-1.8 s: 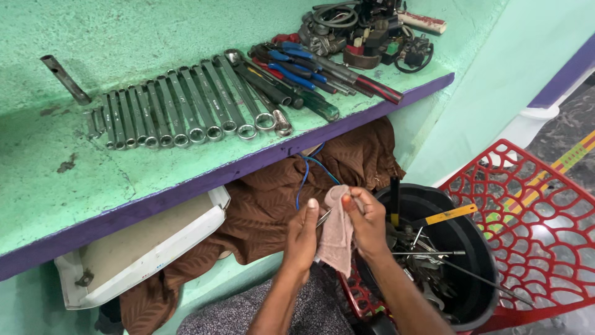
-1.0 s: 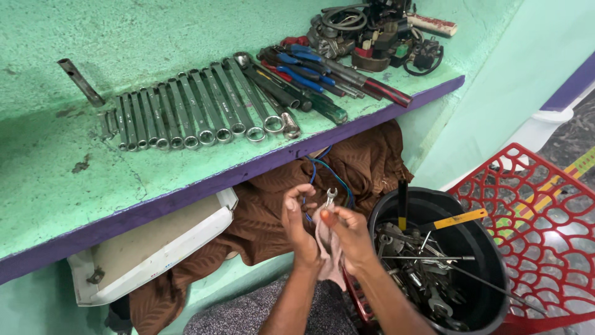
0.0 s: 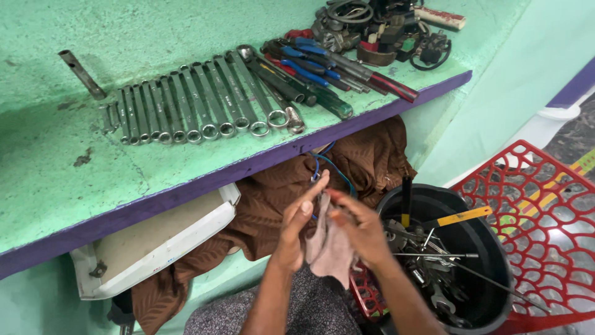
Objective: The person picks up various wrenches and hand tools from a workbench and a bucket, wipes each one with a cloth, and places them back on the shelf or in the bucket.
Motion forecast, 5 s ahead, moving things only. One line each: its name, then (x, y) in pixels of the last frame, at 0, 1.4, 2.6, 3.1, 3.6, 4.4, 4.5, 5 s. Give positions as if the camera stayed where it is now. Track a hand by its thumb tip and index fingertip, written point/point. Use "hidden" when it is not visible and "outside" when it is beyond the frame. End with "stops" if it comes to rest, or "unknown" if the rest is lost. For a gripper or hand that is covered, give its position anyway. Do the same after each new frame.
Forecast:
pink cloth: (330, 246) (382, 72) stops
small dark open-end wrench: (321, 194) (244, 206) (55, 107) (82, 114) (106, 120) (100, 119) stops
left hand: (307, 204)/(325, 179) (237, 209)/(245, 174) (66, 100)/(68, 99) (96, 114)/(101, 109) (104, 120)/(109, 113) (104, 121)/(105, 121) (106, 123)/(110, 123) (101, 122)/(98, 124)
right hand: (335, 215)/(332, 197) (329, 152)/(327, 149) (95, 104)/(89, 102) (103, 125)/(98, 120) (119, 100)/(103, 97) (130, 122)/(126, 124) stops

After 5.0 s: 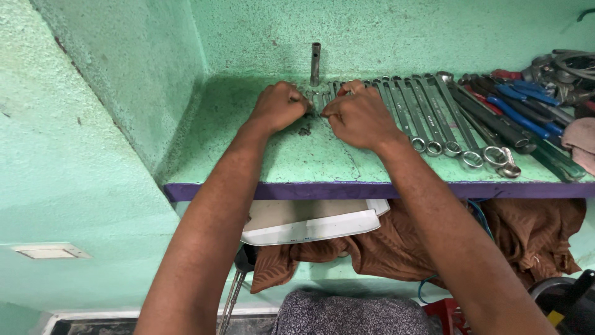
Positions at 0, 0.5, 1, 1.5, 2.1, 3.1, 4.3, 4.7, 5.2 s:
small dark open-end wrench: (311, 104) (310, 105) (325, 107) (346, 110) hidden hidden hidden hidden hidden
left hand: (307, 107)/(300, 108) (309, 111)/(307, 111) (316, 102)/(307, 99) (406, 239)/(401, 225) outside outside outside outside outside
right hand: (334, 117)/(326, 116) (335, 117)/(326, 115) (387, 142)/(376, 131) (479, 285)/(482, 267) outside outside outside outside outside

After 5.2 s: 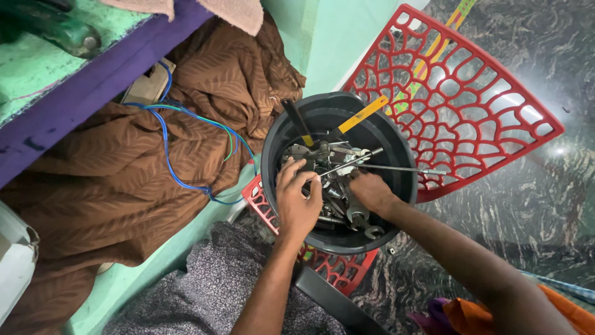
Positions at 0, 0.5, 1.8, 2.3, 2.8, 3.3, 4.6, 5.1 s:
pink cloth: (216, 9) (216, 9) (216, 9) (216, 9) (216, 9) (216, 9) outside (294, 202)
small shiny open-end wrench: hidden hidden hidden hidden (298, 205) (235, 228) (92, 237) (126, 220)
left hand: (316, 179)/(313, 176) (318, 177)/(314, 175) (318, 181)/(315, 178) (316, 183)/(314, 179) (266, 224)/(261, 204) (226, 264)/(226, 250) (95, 287)/(109, 250) (124, 269)/(135, 233)
right hand: (358, 190)/(357, 189) (355, 192)/(350, 175) (355, 182)/(353, 182) (365, 192)/(361, 189) (335, 200)/(323, 192) (244, 189)/(242, 184) outside (230, 203)/(252, 217)

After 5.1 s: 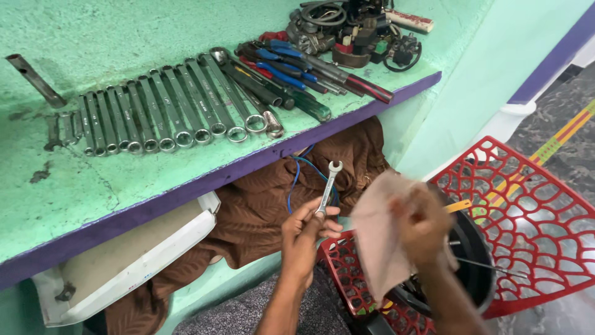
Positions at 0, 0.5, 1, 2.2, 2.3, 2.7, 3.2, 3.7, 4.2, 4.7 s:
pink cloth: (383, 233) (373, 194) (351, 236) (328, 227) (323, 228) (318, 251) (332, 246) (326, 245) (336, 246) (269, 290)
small shiny open-end wrench: (328, 189) (329, 217) (328, 225) (332, 212) (327, 211) (311, 206) (304, 206) (304, 205) (259, 209) (201, 233)
left hand: (319, 213)/(327, 198) (324, 226)/(335, 211) (321, 231)/(332, 221) (312, 228)/(308, 210) (288, 217)/(289, 202) (280, 215)/(290, 188) (287, 213)/(299, 185) (283, 225)/(298, 189) (230, 230)/(251, 186) (217, 245)/(208, 207)
right hand: (393, 193)/(400, 205) (353, 208)/(357, 195) (359, 191)/(357, 196) (341, 200)/(336, 195) (335, 202)/(331, 196) (309, 228)/(307, 215) (323, 221)/(321, 213) (323, 214)/(325, 205) (350, 201)/(345, 223) (235, 260)/(225, 252)

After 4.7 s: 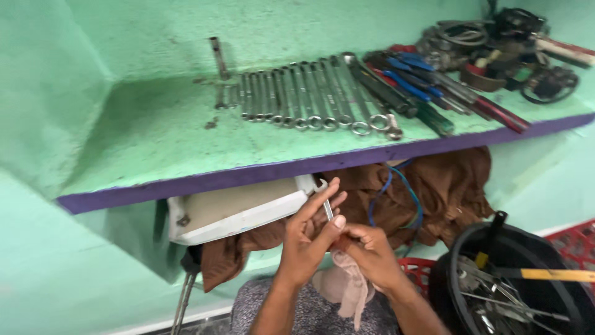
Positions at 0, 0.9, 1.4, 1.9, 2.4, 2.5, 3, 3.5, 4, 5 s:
pink cloth: (346, 284) (313, 188) (309, 164) (309, 161) (308, 162) (309, 163) (303, 151) (379, 212) (449, 222) (510, 143)
small shiny open-end wrench: (327, 205) (208, 85) (229, 86) hidden hidden hidden hidden (233, 90) (233, 90) hidden
left hand: (336, 220)/(335, 187) (206, 76)/(212, 83) (221, 91)/(224, 84) (222, 94)/(228, 87) (216, 101)/(225, 88) (217, 101)/(225, 88) (225, 82)/(219, 75) (319, 176)/(319, 176) (449, 220)/(462, 201) (491, 255)/(491, 263)
right hand: (334, 242)/(326, 232) (237, 112)/(230, 105) (233, 77)/(232, 72) (231, 95)/(229, 87) (234, 101)/(229, 97) (235, 100)/(229, 97) (270, 79)/(254, 73) (385, 185)/(383, 165) (455, 229)/(479, 196) (572, 232)/(580, 229)

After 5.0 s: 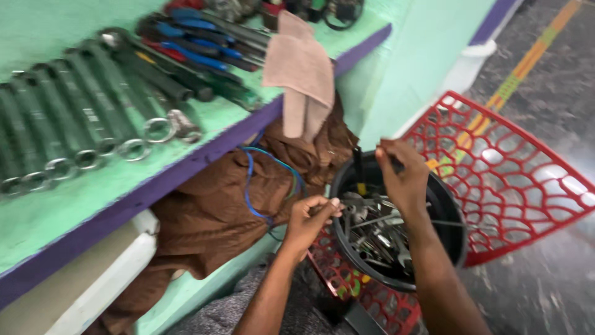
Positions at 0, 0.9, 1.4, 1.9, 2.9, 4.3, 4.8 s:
large open-end wrench: (403, 253) (403, 253) (403, 253) (403, 253) (395, 226) (408, 225) (408, 225)
left hand: (335, 203)/(340, 209) (356, 194)/(346, 204) (353, 191)/(349, 196) (356, 189)/(349, 193) (352, 190)/(349, 183) (346, 188)/(349, 179) (343, 191)/(347, 183)
right hand: (379, 152)/(385, 145) (416, 209)/(414, 207) (424, 201)/(419, 201) (408, 187)/(406, 187) (401, 228)/(403, 222) (373, 238)/(369, 225) (363, 241)/(348, 226)

